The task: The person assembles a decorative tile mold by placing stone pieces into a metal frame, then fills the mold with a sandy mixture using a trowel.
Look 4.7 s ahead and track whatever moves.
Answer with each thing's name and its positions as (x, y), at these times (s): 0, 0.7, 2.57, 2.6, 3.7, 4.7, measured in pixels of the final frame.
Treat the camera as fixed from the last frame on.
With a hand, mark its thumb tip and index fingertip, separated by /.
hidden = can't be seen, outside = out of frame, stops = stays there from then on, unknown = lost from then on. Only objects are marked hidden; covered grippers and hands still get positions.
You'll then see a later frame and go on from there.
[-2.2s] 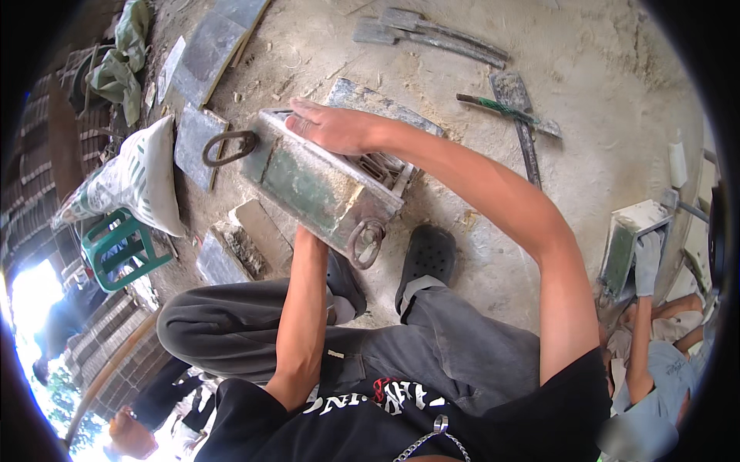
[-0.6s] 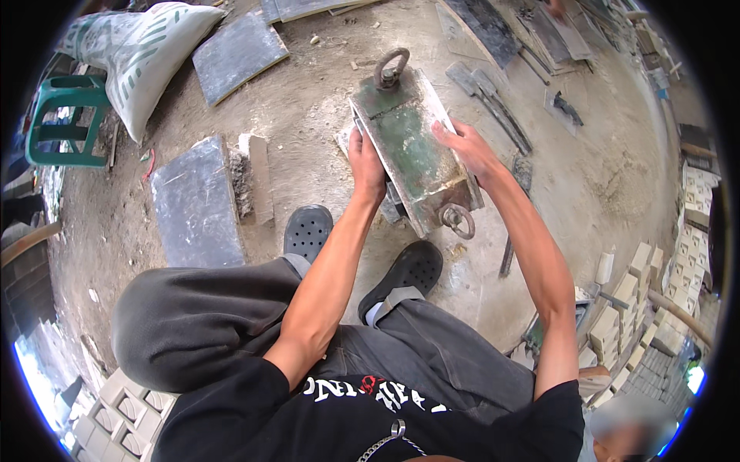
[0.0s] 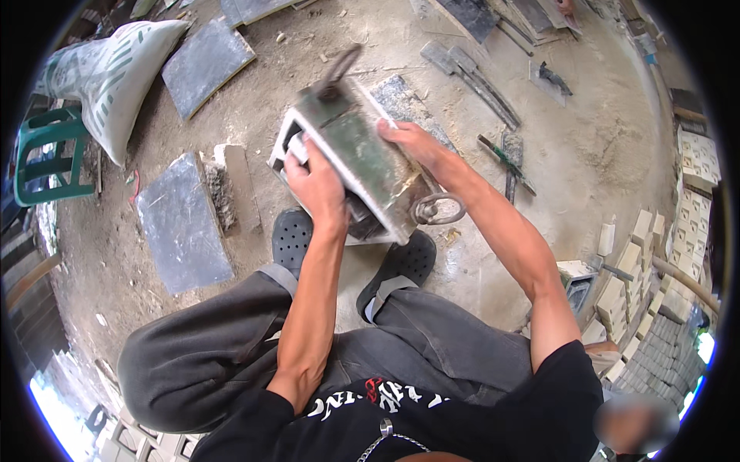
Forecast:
square metal tile mold with star pattern and loop handles: (358, 165) (367, 142) (387, 135) (387, 135) (386, 137) (397, 145)
left hand: (308, 141)/(314, 138) (395, 105)/(371, 108) (339, 74)/(315, 77) (349, 73)/(323, 73) (359, 89)/(336, 92) (409, 143)/(433, 93)
right hand: (375, 126)/(367, 142) (445, 76)/(437, 80) (471, 163)/(444, 169) (470, 168)/(442, 167) (416, 177)/(425, 190) (503, 193)/(519, 192)

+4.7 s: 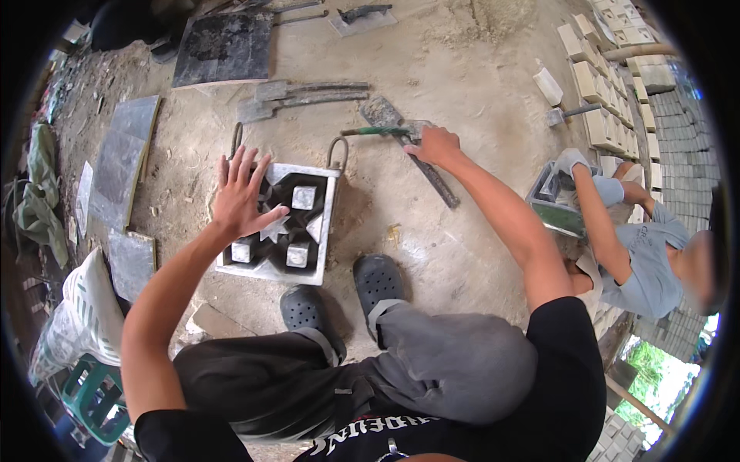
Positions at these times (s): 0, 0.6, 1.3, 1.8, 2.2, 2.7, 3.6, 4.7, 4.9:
small green-handled spatula: (387, 132) (389, 124) (475, 144) (459, 147) (460, 156) stops
square-bladed trowel with dark handle: hidden hidden hidden hidden (227, 24) (227, 24) (260, 6) (469, 69) (463, 49)
left hand: (285, 209)/(265, 154) (279, 200)/(266, 152) (184, 145)/(186, 135) (125, 218)/(142, 218) (281, 191)/(247, 154) (288, 200)/(255, 156) (293, 212)/(261, 165) (256, 192)/(214, 174) (257, 199)/(214, 177)
right hand: (411, 148)/(426, 132) (399, 141)/(412, 130) (468, 161)/(476, 155) (439, 186)/(445, 174) (407, 148)/(407, 132) (268, 71)/(278, 62) (236, 7)/(248, 18) (463, 82)/(464, 88) (459, 59)/(459, 65)

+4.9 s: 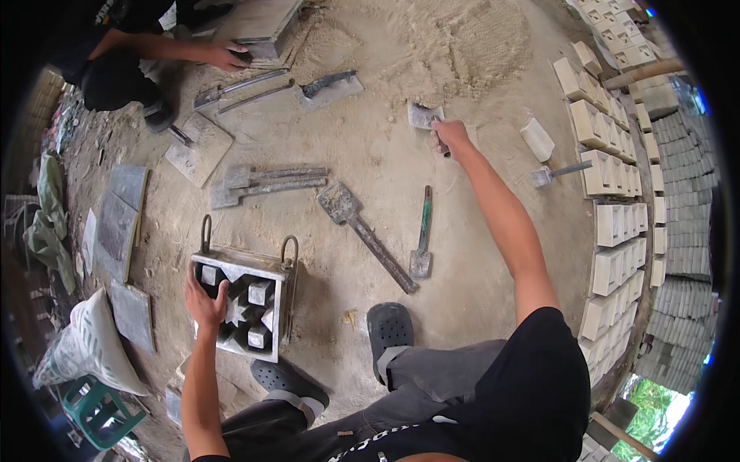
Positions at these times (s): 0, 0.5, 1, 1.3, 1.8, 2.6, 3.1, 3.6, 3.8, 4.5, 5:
square-bladed trowel with dark handle: (427, 119) (424, 79) (433, 60) (431, 64) (420, 75) (406, 108) (409, 85) (348, 145) (275, 256) (222, 332) (222, 337)
left hand: (226, 281)/(189, 261) (223, 285)/(187, 265) (220, 282)/(187, 263) (220, 281)/(187, 263) (217, 281)/(186, 262) (220, 279)/(187, 259) (221, 278)/(189, 259) (200, 258)/(192, 242) (199, 254)/(199, 246) (215, 266)/(210, 242) (247, 290)/(224, 263)
right hand: (431, 123)/(431, 130) (430, 77)/(429, 81) (441, 95)/(438, 86) (438, 93)/(438, 80) (418, 96)/(421, 91) (410, 111)/(411, 122) (416, 84)/(417, 83) (410, 146)/(402, 128) (371, 235)/(361, 205) (292, 295)/(276, 272) (289, 298)/(275, 277)

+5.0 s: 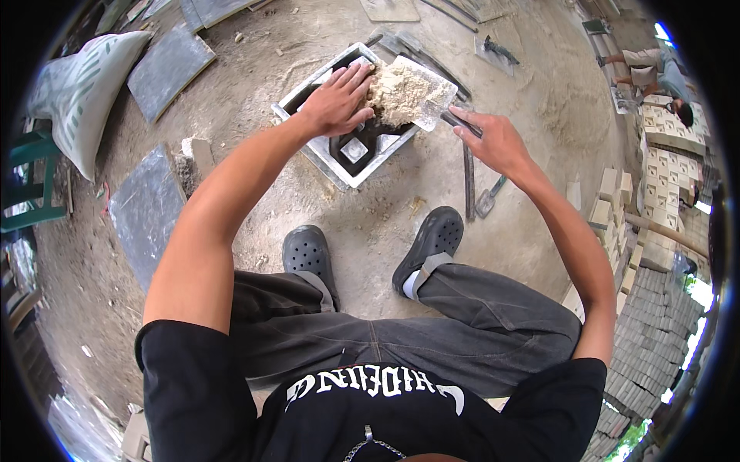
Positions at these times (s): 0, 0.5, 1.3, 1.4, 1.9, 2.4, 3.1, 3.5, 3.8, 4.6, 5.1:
square-bladed trowel with dark handle: (421, 96) (424, 111) (434, 110) (436, 106) (452, 100) (469, 109) (505, 124) (519, 115) (517, 92) (538, 90) (501, 85)
left hand: (371, 111)/(371, 75) (367, 136)/(376, 106) (376, 142)/(376, 120) (380, 105)/(380, 85) (376, 120)/(387, 103) (397, 168)/(413, 132) (387, 187)/(406, 151) (397, 160)/(400, 111) (384, 165)/(388, 117) (389, 163)/(385, 110) (402, 136)/(421, 102)
right hand: (458, 130)/(453, 110) (464, 141)/(457, 124) (473, 143)/(464, 126) (474, 143)/(467, 128) (488, 148)/(479, 126) (500, 156)/(495, 135) (526, 146)/(525, 139) (527, 125)/(523, 129) (521, 95)/(518, 100) (539, 106)/(539, 105) (532, 127)/(527, 115)

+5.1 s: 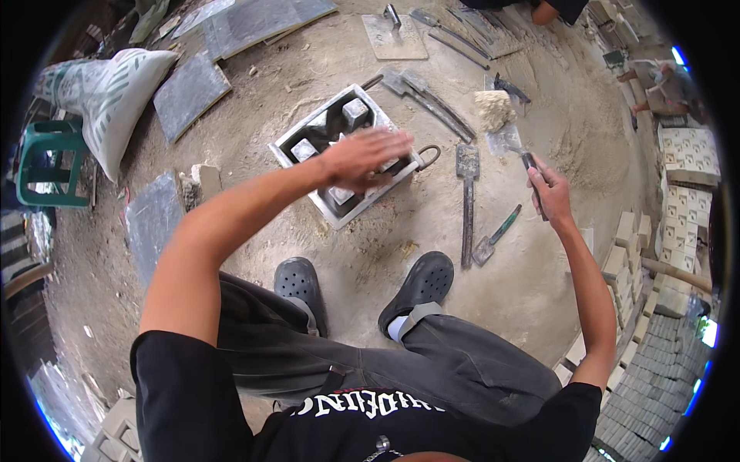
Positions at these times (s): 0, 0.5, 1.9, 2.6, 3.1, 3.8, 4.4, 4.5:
square-bladed trowel with dark handle: (501, 126) (375, 152) (534, 178) (552, 152) (559, 159) (499, 160) (377, 177) (373, 176)
left hand: (392, 179)/(412, 146) (334, 84)/(346, 95) (375, 189)/(381, 143) (395, 183)/(397, 140) (401, 177)/(405, 136) (353, 114)/(358, 89) (311, 126)/(320, 102) (310, 128)/(320, 104)
right hand: (530, 171)/(528, 158) (428, 171)/(423, 154) (547, 185)/(545, 197) (558, 158)/(555, 161) (563, 160)/(559, 166) (528, 203)/(527, 191) (427, 207)/(427, 186) (423, 205)/(424, 184)

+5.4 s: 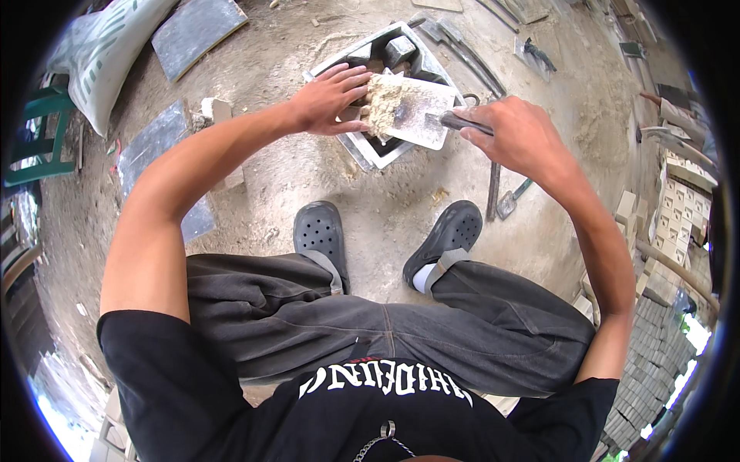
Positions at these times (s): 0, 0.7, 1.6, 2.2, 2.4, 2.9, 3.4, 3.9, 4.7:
square-bladed trowel with dark handle: (414, 112) (439, 115) (550, 136) (569, 140) (577, 140) (573, 129) (493, 84) (428, 101) (414, 105)
left hand: (364, 128)/(368, 81) (378, 120)/(382, 66) (418, 146)/(433, 93) (419, 160)/(433, 111) (416, 161)/(432, 116) (416, 168)/(437, 124) (310, 95)/(288, 63) (325, 112)/(375, 99) (333, 112)/(363, 98)
right hand: (473, 133)/(466, 116) (493, 151)/(486, 133) (571, 156)/(568, 165) (575, 152)/(571, 156) (580, 146)/(575, 153) (575, 152)/(574, 152) (528, 133)/(526, 119) (492, 138)/(485, 117) (488, 131)/(475, 115)

